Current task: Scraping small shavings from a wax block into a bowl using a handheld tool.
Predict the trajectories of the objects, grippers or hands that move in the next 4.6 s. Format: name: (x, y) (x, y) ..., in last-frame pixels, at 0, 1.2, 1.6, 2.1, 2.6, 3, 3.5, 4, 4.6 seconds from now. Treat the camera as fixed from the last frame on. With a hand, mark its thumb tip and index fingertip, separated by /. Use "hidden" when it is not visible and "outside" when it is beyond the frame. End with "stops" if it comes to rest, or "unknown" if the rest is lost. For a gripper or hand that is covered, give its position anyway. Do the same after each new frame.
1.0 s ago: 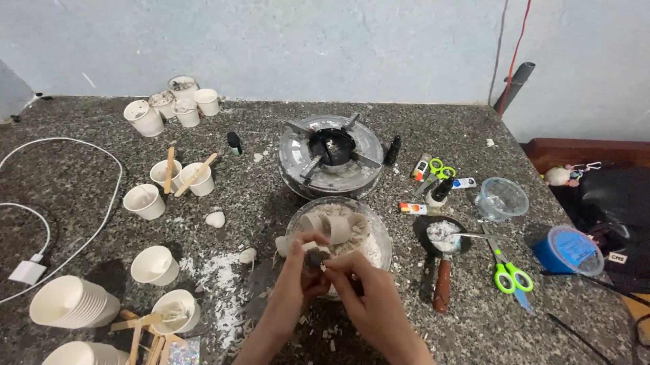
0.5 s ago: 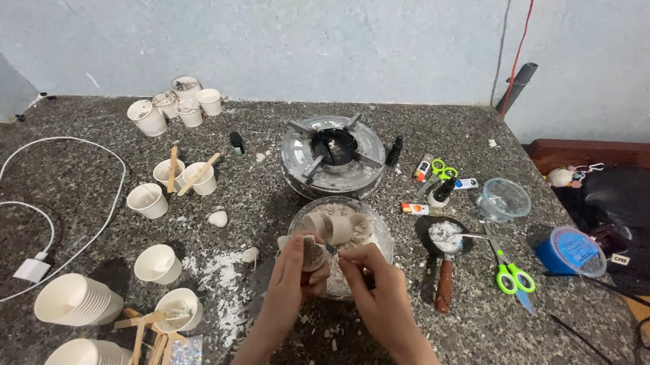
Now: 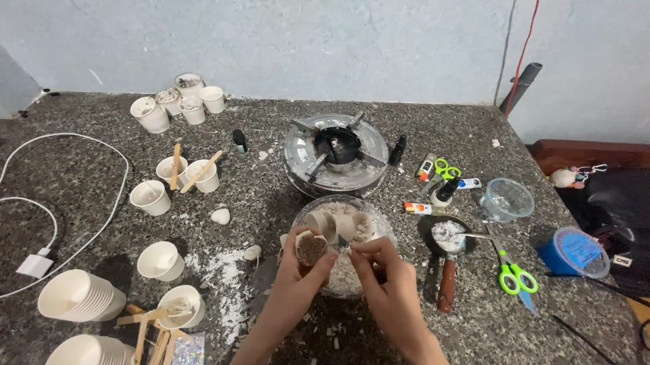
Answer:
small metal scraping blade: (343, 243) (324, 261) (343, 257) (319, 270) (322, 263) (372, 230) (321, 268) (372, 228) (322, 268)
left hand: (333, 254)/(324, 236) (303, 241)/(315, 240) (307, 245)/(317, 245) (305, 246)/(313, 245) (304, 246)/(311, 243) (306, 248)/(313, 249) (303, 248)/(310, 244) (308, 251)/(318, 248) (303, 250)/(310, 243)
right hand: (354, 256)/(353, 256) (337, 274)/(333, 272) (347, 268)/(343, 266) (336, 280)/(333, 282) (332, 273)/(330, 269) (379, 245)/(371, 243) (333, 277)/(331, 278) (382, 243)/(379, 248) (333, 276)/(332, 279)

